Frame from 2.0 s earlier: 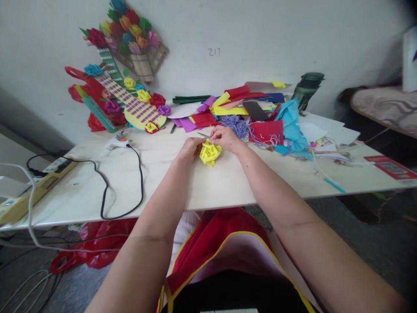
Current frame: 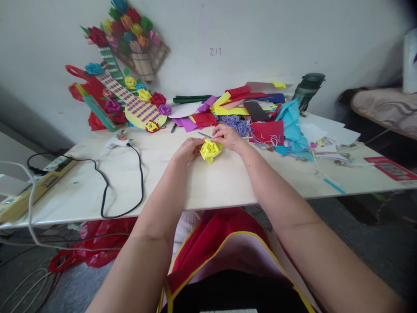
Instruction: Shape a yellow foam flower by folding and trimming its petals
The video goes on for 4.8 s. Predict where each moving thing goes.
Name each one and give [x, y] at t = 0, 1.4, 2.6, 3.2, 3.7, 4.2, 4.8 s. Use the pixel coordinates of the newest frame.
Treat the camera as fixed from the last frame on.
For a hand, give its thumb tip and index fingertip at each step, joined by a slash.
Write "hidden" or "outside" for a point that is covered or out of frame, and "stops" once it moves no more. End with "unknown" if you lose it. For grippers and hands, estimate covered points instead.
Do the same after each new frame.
yellow foam flower: [210, 150] [210, 148] [210, 146] [211, 145] [211, 145] [208, 143] [203, 138]
thin wooden stick: [212, 137] [214, 136] [215, 135] [218, 135] [218, 135] [244, 134] [243, 134]
left hand: [206, 141]/[208, 142] [212, 144]/[206, 139] [213, 144]/[212, 141] [217, 144]/[212, 141] [217, 144]/[213, 141] [213, 142]/[210, 139] [207, 138]/[202, 136]
right hand: [210, 140]/[210, 142] [212, 138]/[210, 141] [214, 136]/[210, 138] [218, 136]/[214, 138] [218, 135]/[213, 137] [214, 134]/[210, 138] [216, 133]/[211, 133]

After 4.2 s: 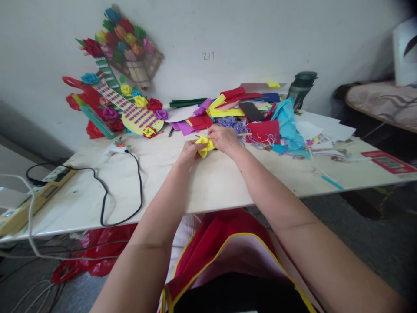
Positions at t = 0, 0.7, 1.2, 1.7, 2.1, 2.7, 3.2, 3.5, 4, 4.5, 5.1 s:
yellow foam flower: [205, 146] [199, 141] [198, 139] [203, 140] [203, 143] [207, 150] [207, 154] [205, 154] stops
thin wooden stick: [240, 135] [239, 135] [215, 129] [213, 125] [211, 128] [209, 130] [206, 135] [207, 140] stops
left hand: [209, 145]/[207, 142] [203, 141]/[199, 139] [199, 138]/[194, 135] [205, 141]/[198, 136] [205, 142]/[199, 133] [202, 134]/[205, 141] [205, 144]/[204, 143] stops
right hand: [210, 136]/[206, 140] [212, 136]/[207, 136] [215, 133]/[215, 134] [211, 131]/[209, 130] [212, 135]/[212, 138] [208, 138]/[213, 141] [208, 134]/[212, 142] [208, 138]/[205, 142] [207, 142]/[202, 142] stops

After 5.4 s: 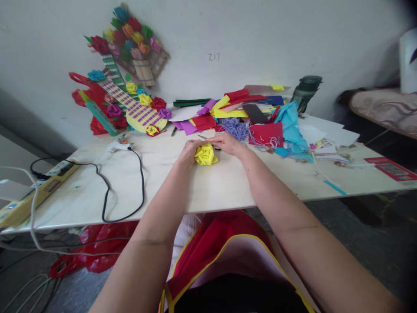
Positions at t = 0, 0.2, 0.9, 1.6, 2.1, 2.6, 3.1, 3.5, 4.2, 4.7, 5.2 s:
yellow foam flower: [206, 155] [206, 155] [207, 155] [208, 155] [207, 154] [208, 153] [208, 149] stops
right hand: [210, 143]/[203, 141] [209, 143]/[202, 140] [210, 143]/[206, 145] [210, 144]/[208, 145] [211, 142]/[209, 146] [211, 144]/[210, 146] [211, 141]/[209, 142] [211, 139]/[209, 142] [211, 139]/[208, 139] stops

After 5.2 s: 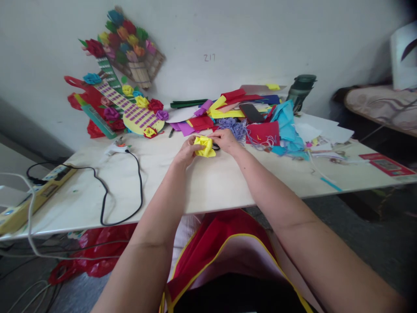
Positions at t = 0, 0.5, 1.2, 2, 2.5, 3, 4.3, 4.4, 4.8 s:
yellow foam flower: [205, 147] [205, 147] [204, 147] [205, 148] [197, 143] [194, 140] [207, 147] [207, 148] [207, 154]
thin wooden stick: [210, 136] [212, 136] [212, 137] [212, 139] [209, 138] [215, 129] [210, 129] [210, 130] [207, 135]
left hand: [205, 148]/[203, 138] [205, 148]/[205, 137] [205, 148]/[204, 138] [205, 148]/[204, 139] [198, 144]/[194, 136] [194, 141]/[188, 132] [205, 148]/[203, 134] [205, 147]/[204, 134] [204, 141]/[205, 142]
right hand: [209, 139]/[204, 138] [209, 140]/[206, 139] [209, 142]/[205, 143] [210, 142]/[205, 142] [208, 140]/[204, 137] [213, 136]/[215, 139] [210, 137]/[213, 139] [210, 137]/[212, 140] [206, 142]/[211, 145]

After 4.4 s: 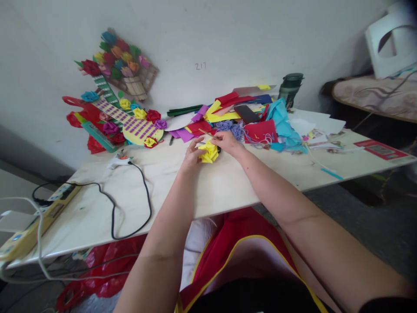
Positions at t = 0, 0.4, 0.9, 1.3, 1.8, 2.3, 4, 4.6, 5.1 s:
thin wooden stick: [210, 134] [207, 140] [207, 141] [205, 145] [208, 141] [207, 143] stops
left hand: [207, 151]/[204, 139] [206, 146]/[206, 146] [207, 149]/[207, 147] [205, 147]/[204, 148] [204, 146]/[203, 149] [206, 147]/[206, 148] stops
right hand: [211, 141]/[213, 143] [208, 146]/[212, 148] [206, 148]/[211, 150] [208, 140]/[210, 148] [208, 143]/[208, 148] [208, 146]/[204, 147] [209, 148]/[202, 146] [209, 146]/[203, 145] [210, 147]/[209, 151]

